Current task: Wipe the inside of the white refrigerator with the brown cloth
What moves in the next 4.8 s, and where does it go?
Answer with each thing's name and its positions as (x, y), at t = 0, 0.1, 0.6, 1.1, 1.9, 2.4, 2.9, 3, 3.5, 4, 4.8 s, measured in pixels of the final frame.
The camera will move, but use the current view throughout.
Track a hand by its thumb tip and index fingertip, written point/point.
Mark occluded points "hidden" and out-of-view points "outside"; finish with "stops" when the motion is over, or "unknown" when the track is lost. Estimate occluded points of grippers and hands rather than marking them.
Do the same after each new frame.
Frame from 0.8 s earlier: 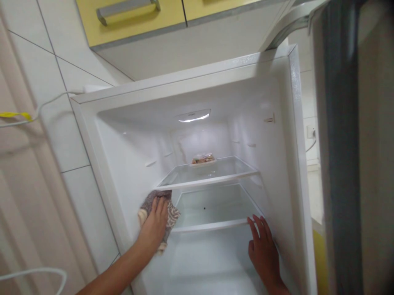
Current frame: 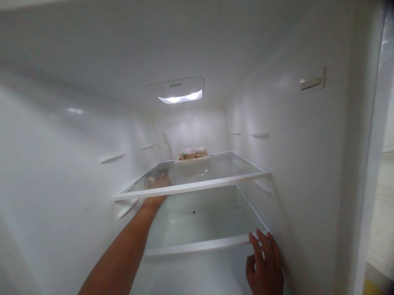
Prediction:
brown patterned cloth: (159, 179) (159, 179) (176, 181) (177, 179) (178, 175) (218, 170) (193, 175) (178, 177) (203, 174) (233, 178) (260, 203)
left hand: (169, 184)/(172, 184) (170, 183)/(173, 182) (181, 181)/(172, 174) unknown

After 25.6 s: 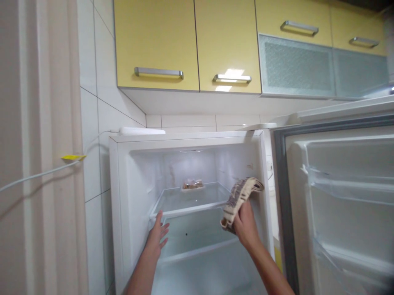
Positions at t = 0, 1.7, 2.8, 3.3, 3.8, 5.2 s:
brown patterned cloth: (241, 202) hidden (169, 206) (171, 193) hidden (219, 196)
left hand: (161, 212)/(165, 222) (161, 215)/(168, 221) (182, 202)/(178, 199) (178, 194)/(179, 192) unknown

